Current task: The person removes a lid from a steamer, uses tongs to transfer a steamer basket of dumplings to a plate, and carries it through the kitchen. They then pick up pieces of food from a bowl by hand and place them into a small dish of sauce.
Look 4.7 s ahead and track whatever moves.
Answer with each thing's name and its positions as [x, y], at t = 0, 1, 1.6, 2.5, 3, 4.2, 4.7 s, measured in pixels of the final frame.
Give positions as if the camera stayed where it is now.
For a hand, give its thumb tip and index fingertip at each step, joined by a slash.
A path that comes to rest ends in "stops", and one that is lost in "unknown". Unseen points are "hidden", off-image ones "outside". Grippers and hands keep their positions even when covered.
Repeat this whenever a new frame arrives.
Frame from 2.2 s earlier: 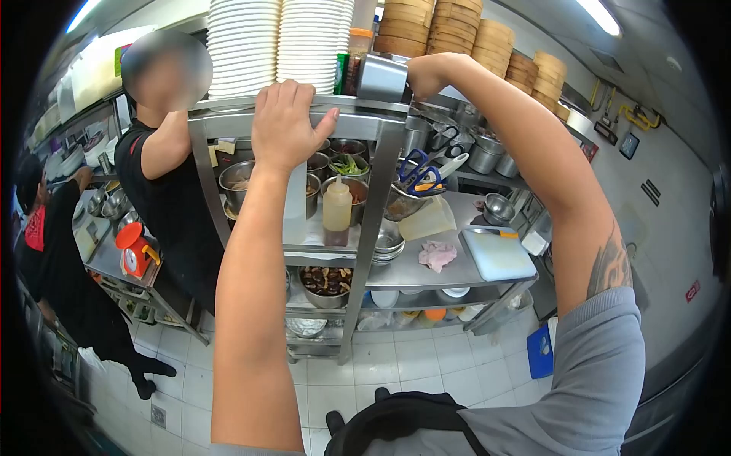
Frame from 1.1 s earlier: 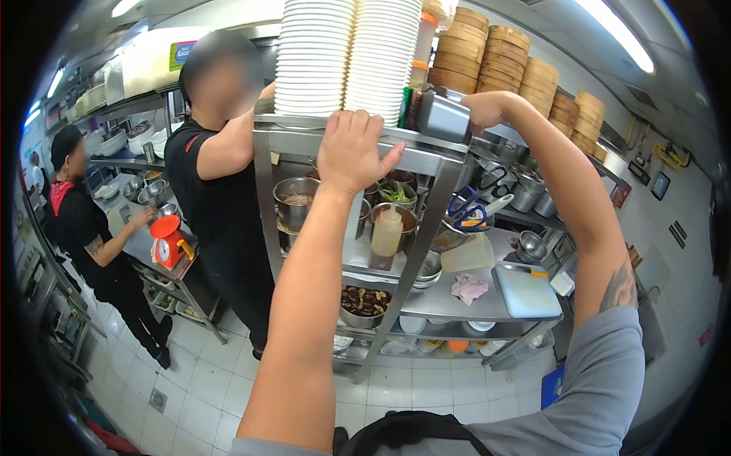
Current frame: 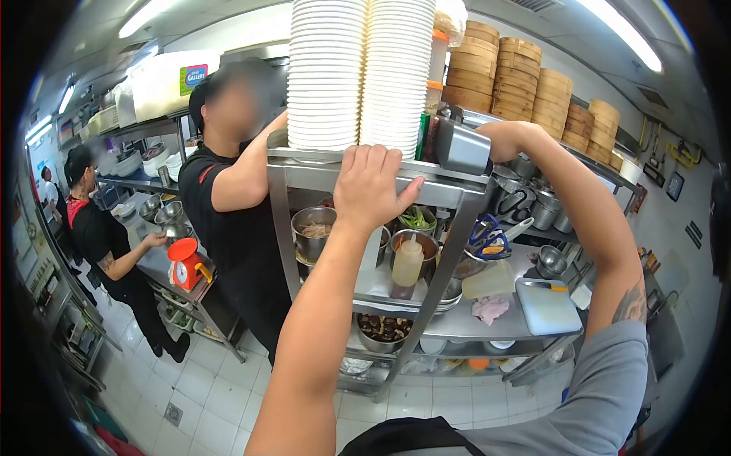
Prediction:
left hand: [417, 179]/[395, 161] [385, 180]/[378, 154] [385, 180]/[384, 150] [388, 180]/[381, 145] stops
right hand: [492, 156]/[482, 154] [521, 172]/[508, 161] [474, 200]/[472, 170] [471, 201]/[472, 178] [476, 199]/[480, 179] [472, 200]/[470, 177] [468, 198]/[470, 177]

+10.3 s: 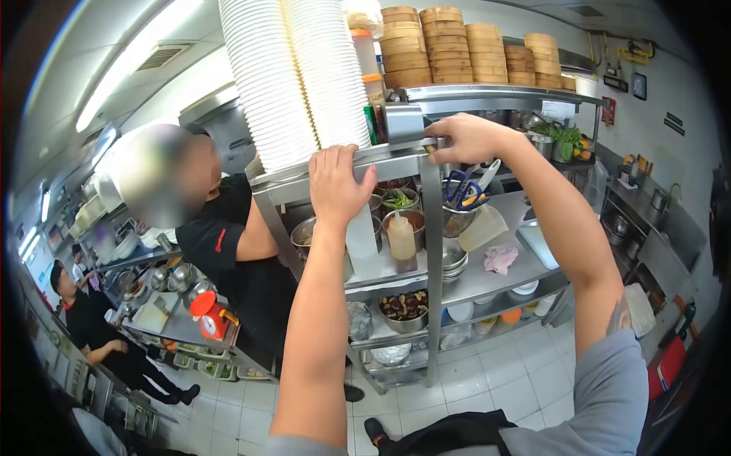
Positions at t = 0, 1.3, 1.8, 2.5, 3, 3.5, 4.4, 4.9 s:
left hand: [369, 167]/[355, 150] [372, 166]/[353, 150] [378, 162]/[360, 149] [509, 438]/[500, 438] [549, 374]/[540, 377] [578, 435]/[570, 443] unknown
right hand: [435, 159]/[430, 133] [435, 155]/[430, 138] [568, 359]/[567, 356] [615, 357]/[615, 359] [636, 336]/[640, 336] [625, 311]/[626, 311] [610, 331]/[605, 332] [618, 358]/[610, 362]

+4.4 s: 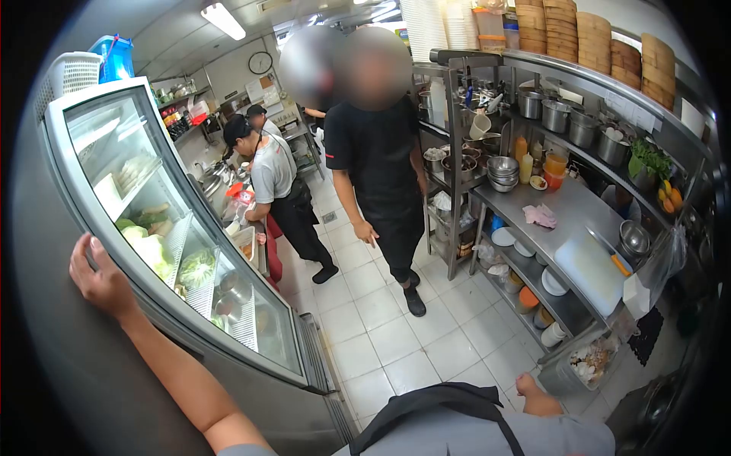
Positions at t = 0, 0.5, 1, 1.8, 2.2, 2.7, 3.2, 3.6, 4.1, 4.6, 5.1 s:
left hand: [94, 240]/[88, 233] [103, 220]/[98, 220] [103, 221]/[101, 223] [106, 219]/[101, 212] [106, 215]/[104, 209] [110, 216]/[106, 221] [110, 221]/[107, 238] [115, 219]/[111, 236] [102, 244]/[96, 247] [525, 393]/[519, 386] [551, 390]/[539, 388]
right hand: [517, 387]/[516, 383] [477, 400]/[476, 393] [501, 391]/[503, 392] [498, 389]/[496, 390] [453, 402]/[458, 402] [489, 398]/[491, 396] [484, 393]/[484, 394] [489, 387]/[492, 389] outside outside unknown

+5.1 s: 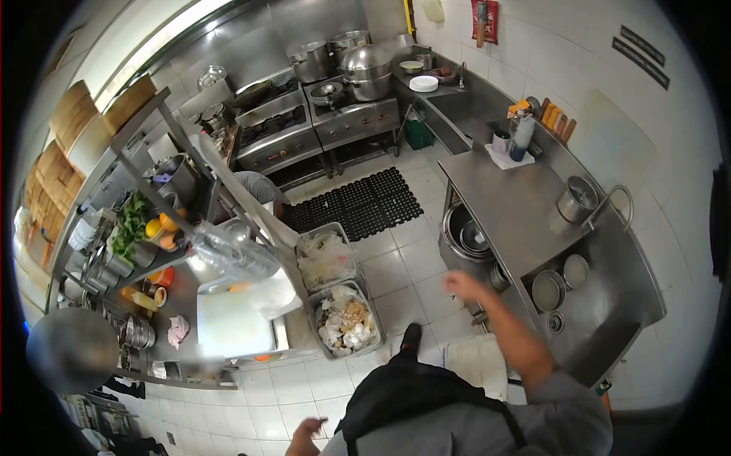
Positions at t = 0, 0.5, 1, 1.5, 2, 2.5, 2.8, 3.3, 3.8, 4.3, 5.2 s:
domed steel steamer lid: [365, 58] [365, 58] [365, 58] [365, 58] [368, 56] [355, 31] [328, 36] stops
wooden-handled tongs: hidden [416, 123] [416, 123] [416, 123] [416, 123] [404, 116] [404, 96] [389, 66] [390, 45] [403, 31] [381, 39]
left hand: [329, 419]/[324, 422] [380, 198]/[376, 199] [334, 201]/[330, 206] [345, 56]/[343, 54] [365, 43]/[364, 41] [351, 22]/[349, 19] [326, 21]/[323, 21] [326, 22]/[325, 20] [392, 47]/[392, 40] [385, 38]/[383, 33] [341, 73]/[339, 73]
right hand: [446, 282]/[447, 283] [495, 161]/[495, 163] [426, 110]/[427, 111] [397, 109]/[402, 109] [408, 109]/[414, 113] [409, 108]/[413, 110] [399, 96]/[403, 94] [385, 61]/[389, 59] [385, 38]/[388, 36] [393, 34]/[394, 34] [376, 41]/[377, 42]

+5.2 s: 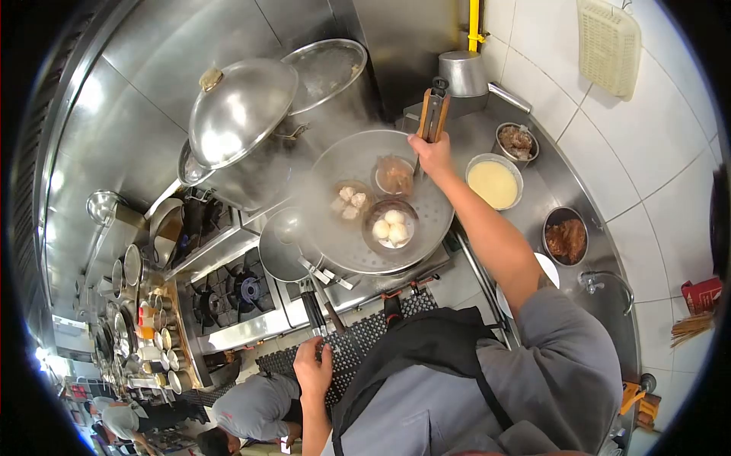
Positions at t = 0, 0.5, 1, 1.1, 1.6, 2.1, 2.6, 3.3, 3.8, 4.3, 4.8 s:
wooden-handled tongs: [429, 130] [579, 149] [610, 317] [608, 320] [564, 199] [376, 141] [430, 107] [654, 242] [644, 276] [631, 345] [618, 369]
bamboo basket of chicken feet: [394, 176] [462, 177] [539, 287] [538, 285] [527, 291] [527, 291] [527, 291] [527, 291] hidden hidden hidden
bamboo basket of pale dumplings: [349, 202] [349, 202] [349, 202] [349, 202] [349, 202] [349, 202] [363, 164] [558, 271] [538, 280] [540, 285] [541, 289]
left hand: [326, 347]/[320, 340] [370, 322]/[365, 309] [457, 316]/[460, 301] [465, 317]/[468, 303] [415, 322]/[412, 309] [286, 367]/[280, 363] [292, 294]/[287, 284] [534, 254]/[533, 242] [529, 269]/[530, 257] [534, 276]/[538, 263] [536, 280]/[541, 266]
right hand: [412, 136]/[417, 143] [539, 145]/[544, 161] [592, 302]/[595, 315] [592, 306]/[594, 318] [554, 193]/[544, 185] [358, 155]/[361, 152] [409, 110]/[414, 112] [635, 232]/[635, 243] [626, 271]/[618, 284] [619, 323]/[616, 334] [611, 346]/[607, 354]

